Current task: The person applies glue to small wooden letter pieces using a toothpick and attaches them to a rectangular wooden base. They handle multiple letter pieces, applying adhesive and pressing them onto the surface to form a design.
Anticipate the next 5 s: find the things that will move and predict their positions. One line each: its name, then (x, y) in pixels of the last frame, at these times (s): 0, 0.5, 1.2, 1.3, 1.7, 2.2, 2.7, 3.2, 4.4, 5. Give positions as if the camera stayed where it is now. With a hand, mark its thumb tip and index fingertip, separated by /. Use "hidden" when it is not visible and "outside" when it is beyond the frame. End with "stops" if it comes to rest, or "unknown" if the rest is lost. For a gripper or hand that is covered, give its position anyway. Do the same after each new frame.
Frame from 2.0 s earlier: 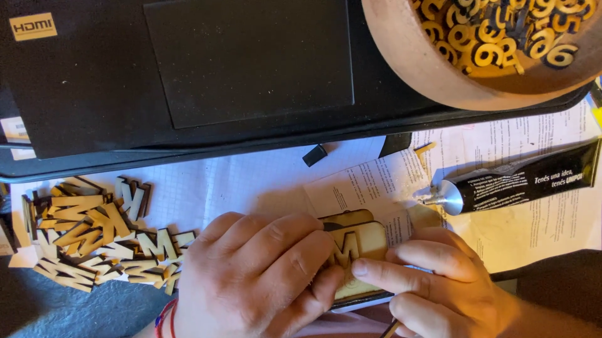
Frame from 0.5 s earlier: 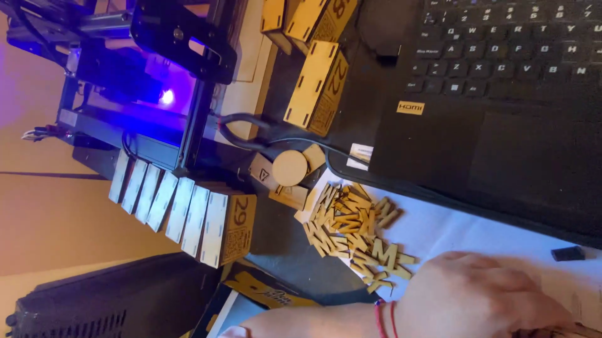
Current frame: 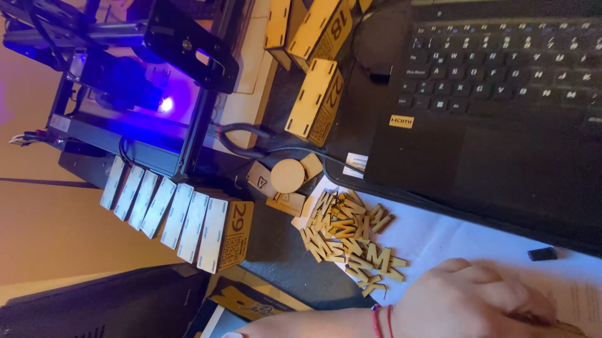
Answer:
left hand: outside/(557, 332) outside outside outside outside/(565, 327) (575, 330)/(562, 307) (570, 318)/(544, 302) (571, 315)/(555, 300) outside outside

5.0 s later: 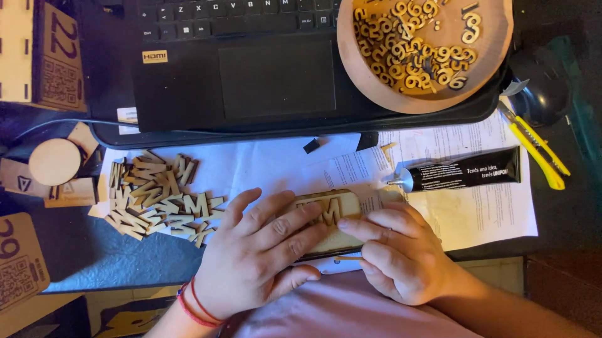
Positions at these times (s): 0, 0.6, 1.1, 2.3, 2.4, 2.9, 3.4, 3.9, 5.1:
wooden toothpick: (349, 258) (347, 256) (390, 256) (475, 258) (473, 258) (470, 255) (451, 207) (412, 207) (400, 193)
left hand: (319, 276)/(327, 225) (321, 276)/(326, 226) (153, 266)/(158, 267) (372, 13)/(379, 38) outside/(393, 23) outside/(414, 14) (428, 11)/(418, 27) (428, 17)/(420, 23) (321, 76)/(341, 66)
right hand: (366, 266)/(365, 250) (364, 262)/(365, 248) (397, 271)/(398, 252) (492, 270)/(477, 263) (490, 270)/(477, 264) (489, 268)/(474, 261) (465, 226)/(454, 212) (427, 225)/(421, 210) (411, 207)/(413, 210)

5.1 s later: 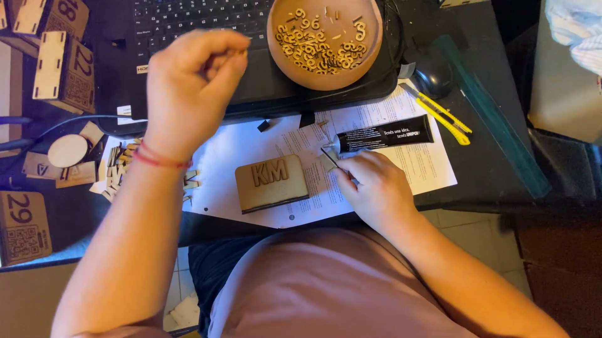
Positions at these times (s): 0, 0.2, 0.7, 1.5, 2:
wooden toothpick: (331, 158) (332, 157) (338, 133) (324, 136) (322, 138)
small wooden number cutout: (243, 51) (214, 103) (219, 164) (213, 178) (212, 181)
left hand: (239, 59)/(248, 50) (213, 111)/(216, 96) (220, 170)/(218, 159) (214, 182)/(210, 173) (215, 182)/(211, 173)
right hand: (342, 168)/(342, 170) (341, 165)/(340, 162) (353, 142)/(344, 145) (336, 127)/(344, 127) (332, 128)/(343, 132)

